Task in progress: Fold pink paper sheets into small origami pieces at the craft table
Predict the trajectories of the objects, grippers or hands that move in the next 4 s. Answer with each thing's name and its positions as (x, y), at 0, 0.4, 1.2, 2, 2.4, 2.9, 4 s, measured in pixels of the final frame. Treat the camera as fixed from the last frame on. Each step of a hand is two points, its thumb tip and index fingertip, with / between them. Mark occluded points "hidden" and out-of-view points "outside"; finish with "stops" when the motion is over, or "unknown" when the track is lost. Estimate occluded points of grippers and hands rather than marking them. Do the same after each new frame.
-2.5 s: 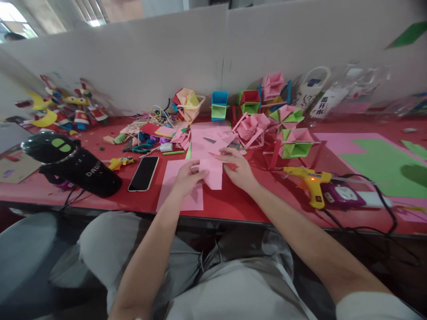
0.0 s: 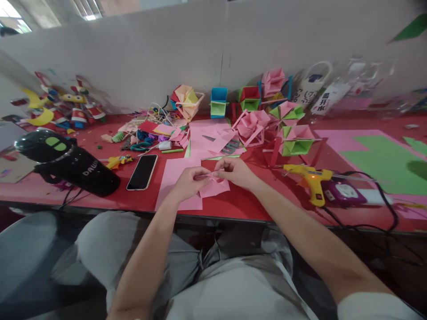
left hand: (212, 179)/(214, 178) (211, 177)/(214, 178) (209, 174)/(210, 179) (202, 169)/(204, 174) (204, 169)/(206, 174) (206, 171)/(208, 173) (207, 174)/(210, 173)
right hand: (212, 176)/(217, 172) (212, 178)/(217, 174) (212, 176)/(215, 172) (215, 171)/(210, 162) (211, 175)/(214, 175) stops

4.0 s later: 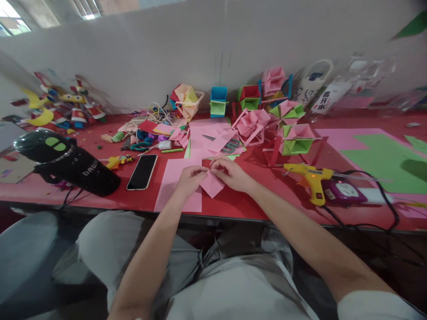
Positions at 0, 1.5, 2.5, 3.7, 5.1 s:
right hand: (212, 171)/(213, 173) (213, 171)/(214, 173) (212, 172)/(213, 173) (215, 162)/(218, 166) (213, 172)/(217, 172)

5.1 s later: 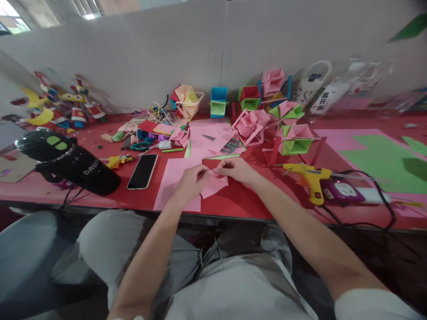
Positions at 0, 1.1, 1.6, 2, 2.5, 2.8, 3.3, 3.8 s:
folded pink origami paper: (213, 183) (211, 173) (204, 168) (207, 167) (209, 164) (209, 168) stops
left hand: (209, 172)/(211, 176) (201, 165)/(202, 172) (195, 161)/(198, 164) (197, 160)/(199, 161) (201, 165)/(201, 162) (201, 167)/(201, 161) (203, 166)/(202, 162) (205, 166)/(204, 163)
right hand: (214, 171)/(217, 172) (218, 160)/(221, 168) (217, 162)/(217, 160) (216, 164)/(216, 158) (220, 156)/(221, 163) (219, 160)/(222, 168) (219, 161)/(219, 169) (216, 164)/(209, 158)

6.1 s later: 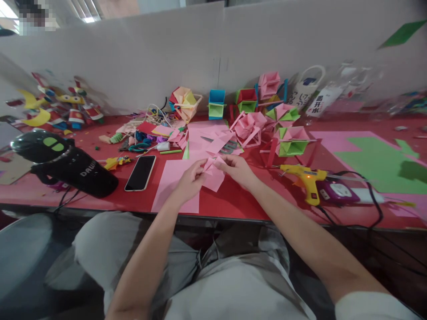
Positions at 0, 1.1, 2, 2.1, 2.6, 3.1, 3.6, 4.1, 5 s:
right hand: (216, 163)/(217, 167) (214, 164)/(212, 162) (212, 167)/(211, 161) (213, 168)/(211, 162) (212, 169)/(211, 162) (210, 171)/(209, 163) (211, 169)/(209, 162) (212, 168)/(217, 171) (219, 159)/(227, 168)

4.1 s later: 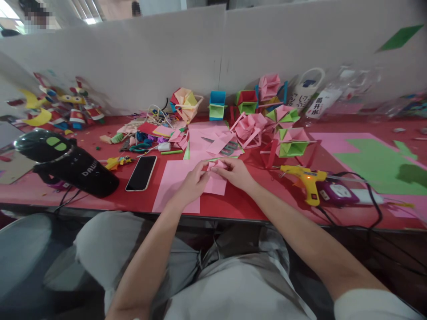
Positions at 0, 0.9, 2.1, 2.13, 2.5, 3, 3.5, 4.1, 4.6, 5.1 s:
left hand: (210, 173)/(212, 163) (209, 174)/(212, 169) (210, 171)/(199, 179) (210, 171)/(199, 179) (208, 170)/(198, 178) (208, 169)/(195, 178) (206, 168)/(194, 177) (204, 167)/(194, 177) (209, 169)/(201, 178) (207, 170)/(199, 178)
right hand: (212, 169)/(217, 171) (220, 159)/(227, 169) (219, 160)/(224, 169) (219, 159)/(224, 169) (215, 165)/(219, 173) (216, 162)/(219, 171) (220, 157)/(221, 168) (219, 163)/(220, 166) (220, 163)/(223, 165) (222, 159)/(220, 163)

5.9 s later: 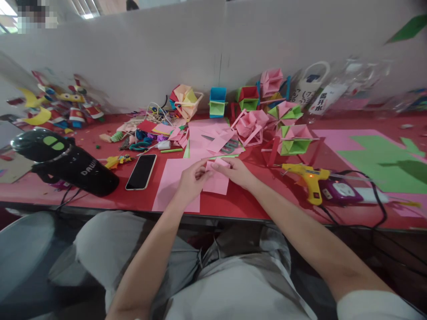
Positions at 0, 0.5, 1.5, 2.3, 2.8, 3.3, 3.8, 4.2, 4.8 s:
left hand: (213, 173)/(210, 160) (209, 173)/(210, 159) (208, 172)/(209, 159) (210, 175)/(211, 162) (210, 176)/(208, 168) (209, 176)/(208, 171) (210, 176)/(207, 173) (213, 177)/(208, 177) (212, 178)/(209, 172)
right hand: (213, 165)/(217, 171) (211, 166)/(214, 167) (211, 168)/(212, 166) (211, 169)/(227, 172) (214, 165)/(216, 168) (214, 169)/(216, 172) (216, 163)/(214, 165) (217, 162)/(218, 167) (214, 170)/(214, 164)

